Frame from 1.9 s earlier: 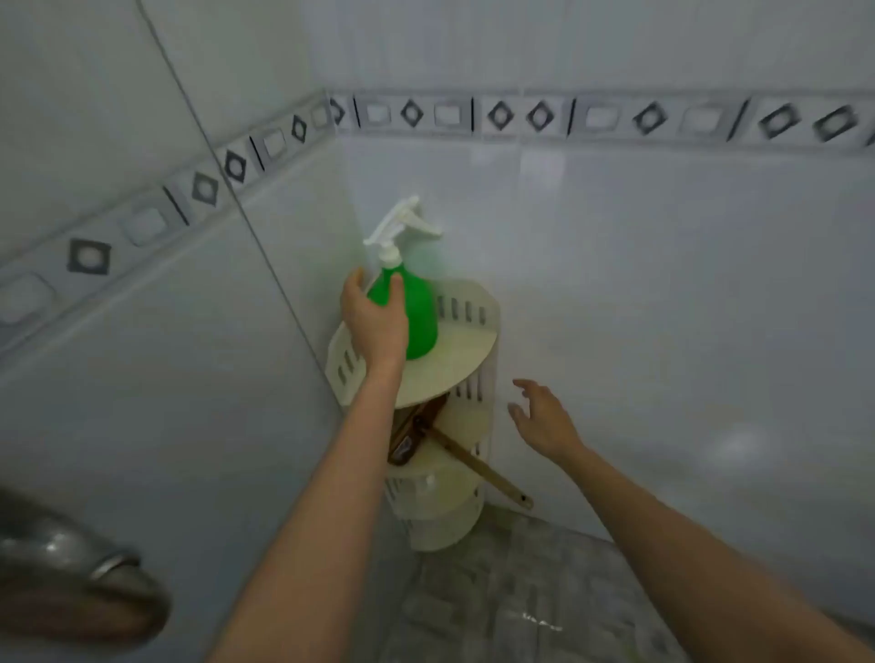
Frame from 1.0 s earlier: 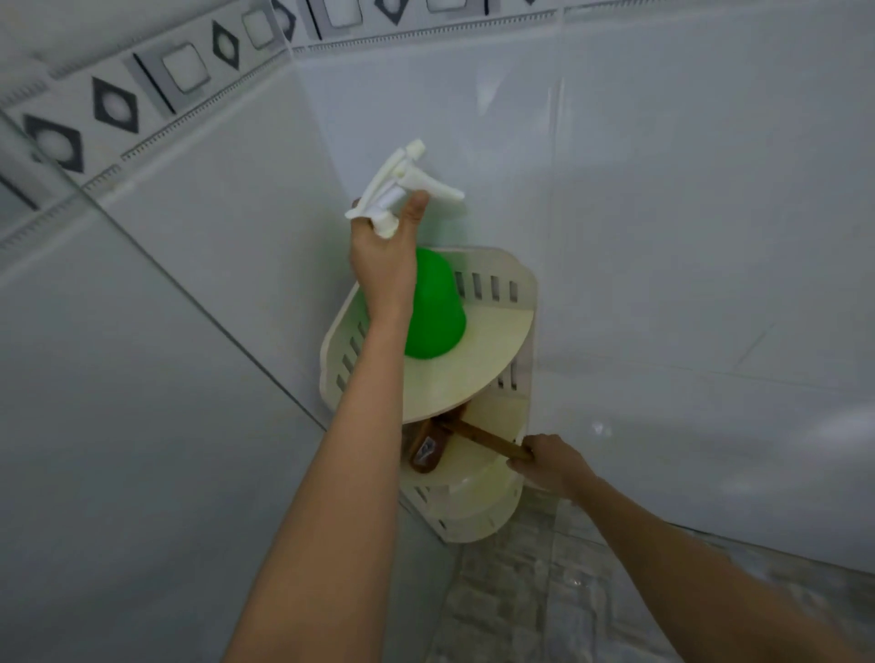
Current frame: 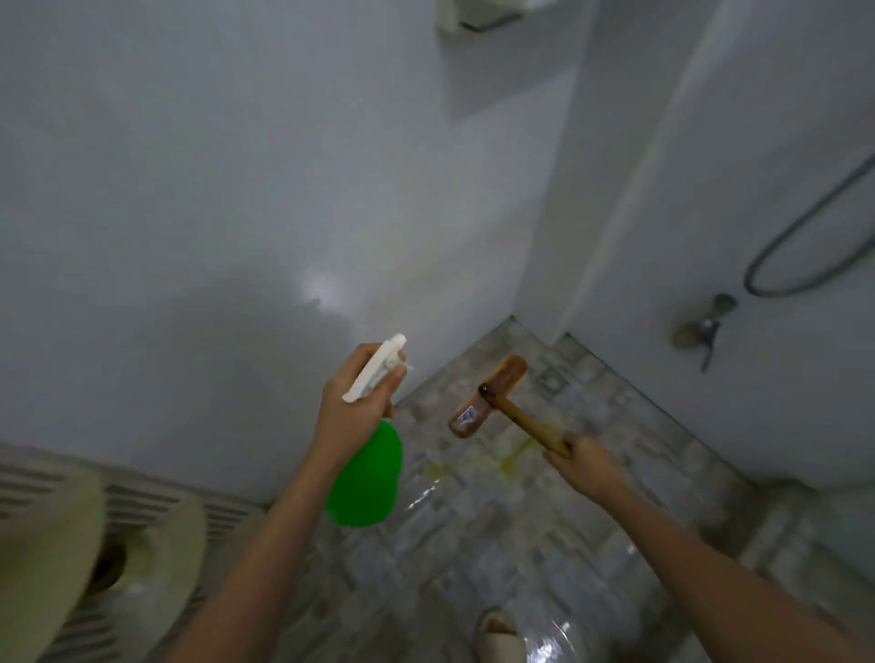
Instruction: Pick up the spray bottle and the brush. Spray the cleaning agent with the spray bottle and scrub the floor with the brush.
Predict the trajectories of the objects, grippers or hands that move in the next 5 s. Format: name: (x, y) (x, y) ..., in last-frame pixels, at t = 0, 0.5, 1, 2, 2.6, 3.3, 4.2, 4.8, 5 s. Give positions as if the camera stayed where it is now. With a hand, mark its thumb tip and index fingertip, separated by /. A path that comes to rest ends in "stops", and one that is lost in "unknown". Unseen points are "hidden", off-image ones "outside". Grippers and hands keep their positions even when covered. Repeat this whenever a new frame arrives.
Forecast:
green spray bottle with white trigger: (368, 454) (471, 466) (471, 468) (469, 490) (451, 485) (447, 489) (442, 492) (445, 482) (444, 476)
wooden scrub brush with handle: (502, 405) (584, 414) (595, 441) (577, 455) (548, 441) (540, 434) (524, 457) (511, 429) (505, 430)
left hand: (402, 369)/(399, 359) (528, 424)/(529, 427) (529, 446)/(514, 454) (507, 456)/(501, 467) (491, 443)/(484, 453) (489, 448)/(480, 463) (486, 451)/(479, 465) (480, 438)/(476, 452) (475, 429)/(471, 444)
right hand: (544, 449)/(559, 460) (595, 441)/(605, 456) (601, 463)/(606, 472) (584, 476)/(584, 482) (564, 456)/(552, 430) (556, 445)/(554, 431) (543, 451)/(550, 455) (535, 436)/(532, 430) (525, 432)/(525, 426)

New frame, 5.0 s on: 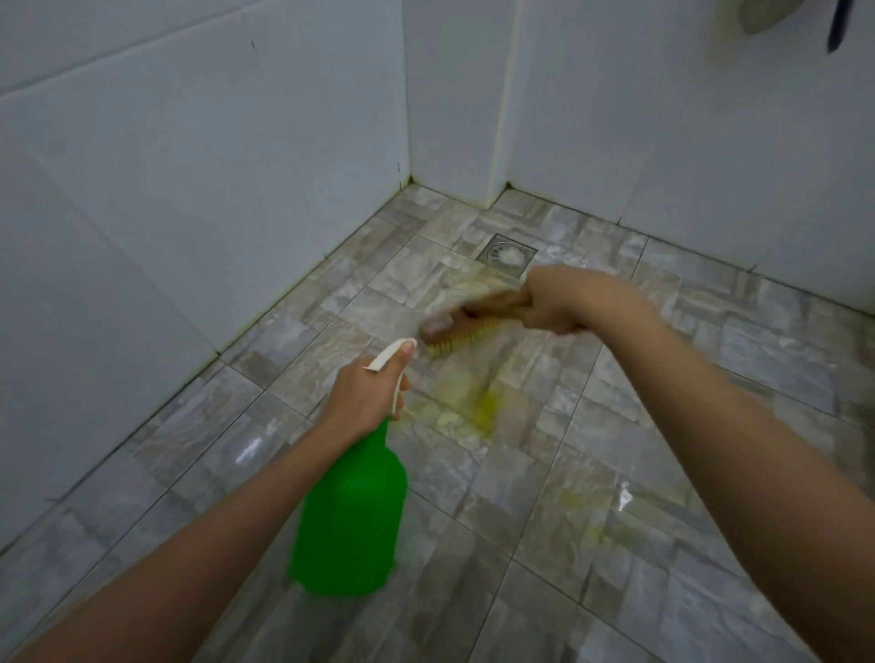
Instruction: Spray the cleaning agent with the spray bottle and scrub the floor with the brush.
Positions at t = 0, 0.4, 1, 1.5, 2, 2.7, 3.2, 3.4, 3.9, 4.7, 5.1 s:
green spray bottle with white trigger: (358, 481) (329, 455) (249, 454) (213, 519) (130, 626) outside outside outside (141, 638) (312, 531) (335, 512)
wooden scrub brush with handle: (483, 312) (437, 272) (356, 263) (369, 267) (396, 419) (293, 478) (251, 412) (276, 414) (367, 383) (563, 416) (542, 443)
left hand: (409, 337)/(409, 383) (378, 317)/(377, 363) (289, 305)/(306, 342) (246, 352)/(275, 374) (184, 416)/(222, 437) (86, 480)/(152, 497) (93, 464)/(151, 489) (96, 450)/(158, 471) (190, 433)/(231, 450) (379, 381)/(395, 398) (402, 370)/(417, 392)
right hand: (529, 315)/(520, 309) (486, 299)/(470, 293) (403, 281)/(403, 281) (405, 306)/(380, 282) (447, 391)/(430, 398) (319, 455)/(308, 461) (295, 408)/(298, 401) (294, 392)/(325, 387) (418, 378)/(422, 373) (605, 414)/(563, 412) (598, 436)/(605, 440)

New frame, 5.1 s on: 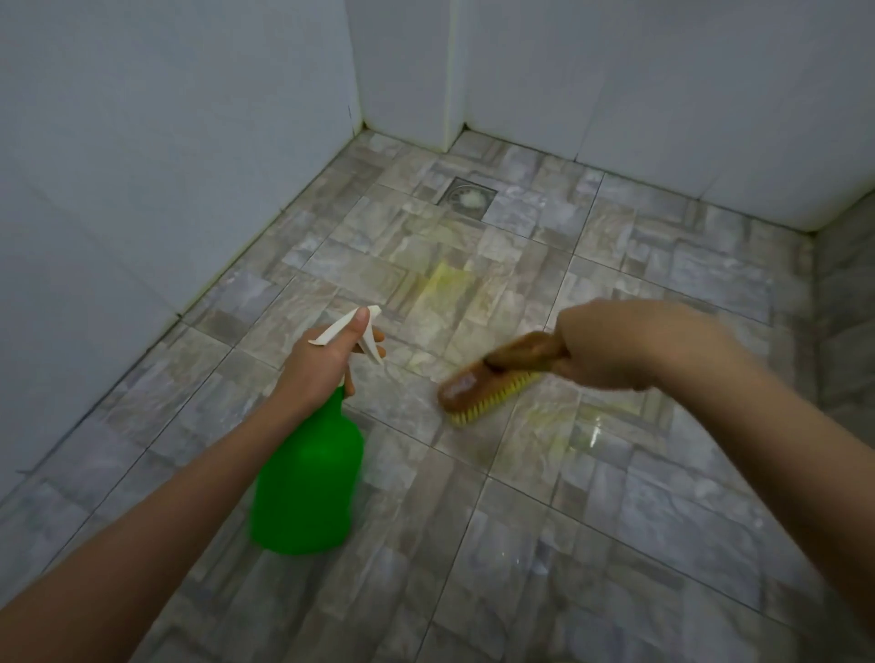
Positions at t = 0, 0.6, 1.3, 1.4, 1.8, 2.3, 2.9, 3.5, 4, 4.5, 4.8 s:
green spray bottle with white trigger: (314, 444) (280, 420) (291, 364) (288, 359) (283, 352) (314, 367) (301, 422) (361, 517) (452, 473) (527, 424) (555, 393)
wooden scrub brush with handle: (506, 362) (437, 244) (401, 181) (384, 195) (359, 156) (422, 179) (441, 294) (573, 401) (672, 438) (764, 321) (788, 309)
left hand: (367, 305)/(385, 330) (314, 274)/(336, 302) (300, 231)/(329, 259) (297, 225)/(327, 255) (288, 219)/(321, 245) (336, 237)/(362, 268) (345, 279)/(365, 297) (454, 380)/(462, 414) (548, 354)/(552, 381) (620, 312)/(631, 343) (644, 281)/(653, 309)
right hand: (555, 348)/(563, 354) (473, 252)/(457, 259) (429, 204)/(411, 193) (417, 200)/(399, 203) (398, 182)/(381, 167) (452, 195)/(444, 192) (497, 310)/(471, 299) (639, 452)/(599, 416) (730, 469)/(679, 433) (798, 379)/(767, 355) (828, 351)/(811, 348)

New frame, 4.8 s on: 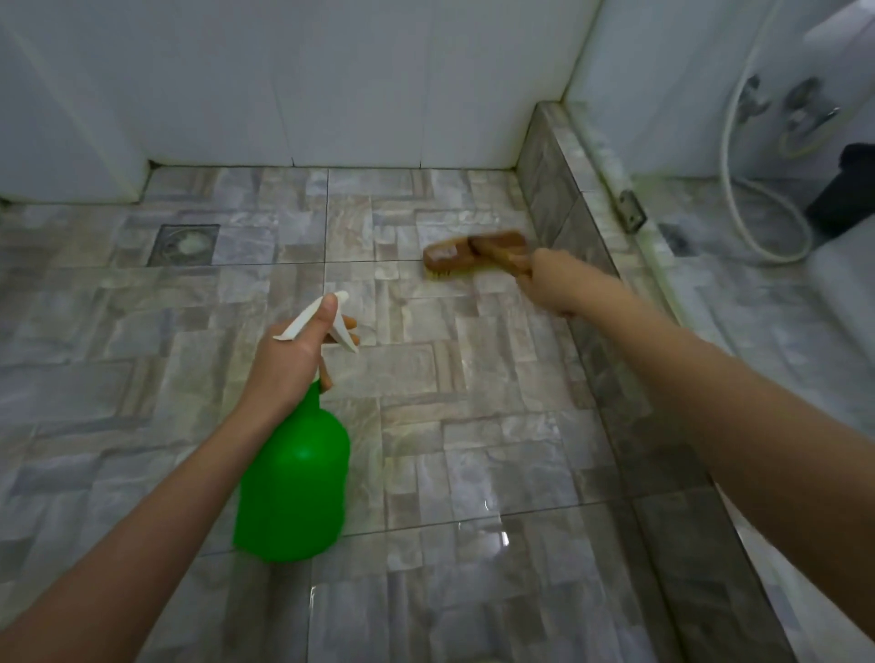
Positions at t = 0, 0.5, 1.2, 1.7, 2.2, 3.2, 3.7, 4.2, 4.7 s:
green spray bottle with white trigger: (301, 443) (291, 347) (211, 348) (130, 389) (44, 438) outside outside outside outside
wooden scrub brush with handle: (488, 252) (449, 205) (328, 205) (214, 190) (157, 184) outside outside outside outside
left hand: (335, 287)/(363, 308) (303, 211)/(334, 224) (195, 207)/(230, 216) (85, 245)/(118, 244) outside/(26, 286) outside outside outside outside
right hand: (525, 276)/(519, 276) (486, 198)/(475, 204) (364, 187)/(364, 201) (257, 191)/(253, 198) (210, 207)/(165, 186) (24, 229)/(32, 238) outside outside outside

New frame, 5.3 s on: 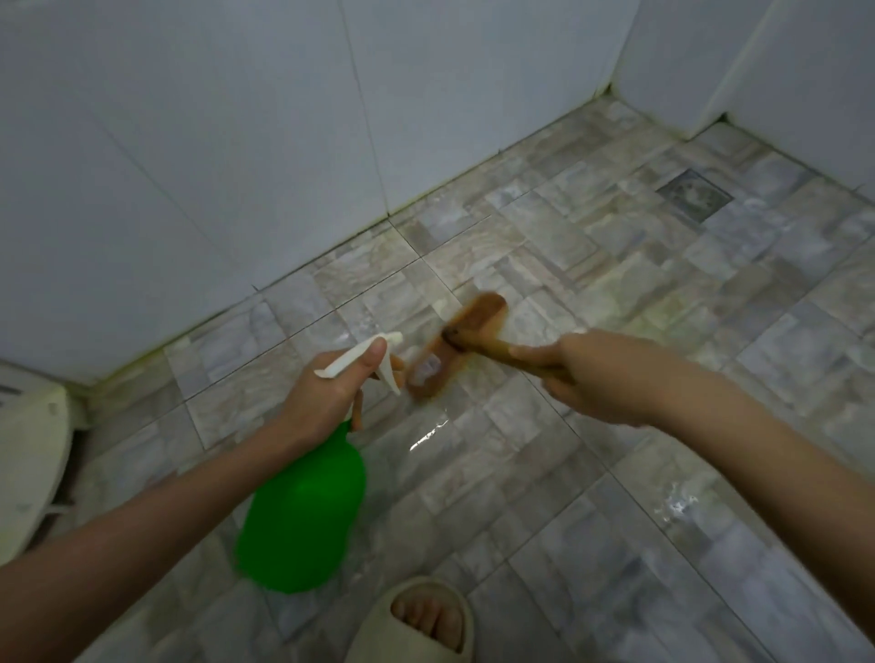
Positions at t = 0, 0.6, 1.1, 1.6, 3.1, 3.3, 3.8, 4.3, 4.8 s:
green spray bottle with white trigger: (314, 476) (446, 447) (498, 430) (522, 476) (675, 429) (690, 413) (686, 351) (698, 304) hidden
wooden scrub brush with handle: (473, 343) (652, 361) (730, 356) (839, 471) outside outside outside outside hidden
left hand: (381, 337)/(401, 364) (534, 341)/(545, 362) (596, 330)/(598, 367) (673, 413)/(648, 450) (823, 359)/(825, 395) (833, 337)/(826, 374) (799, 256)/(805, 288) (800, 202)/(811, 229) unknown
right hand: (541, 368)/(503, 350) (718, 440)/(677, 390) (785, 402)/(736, 353) outside/(866, 503) outside outside outside outside unknown

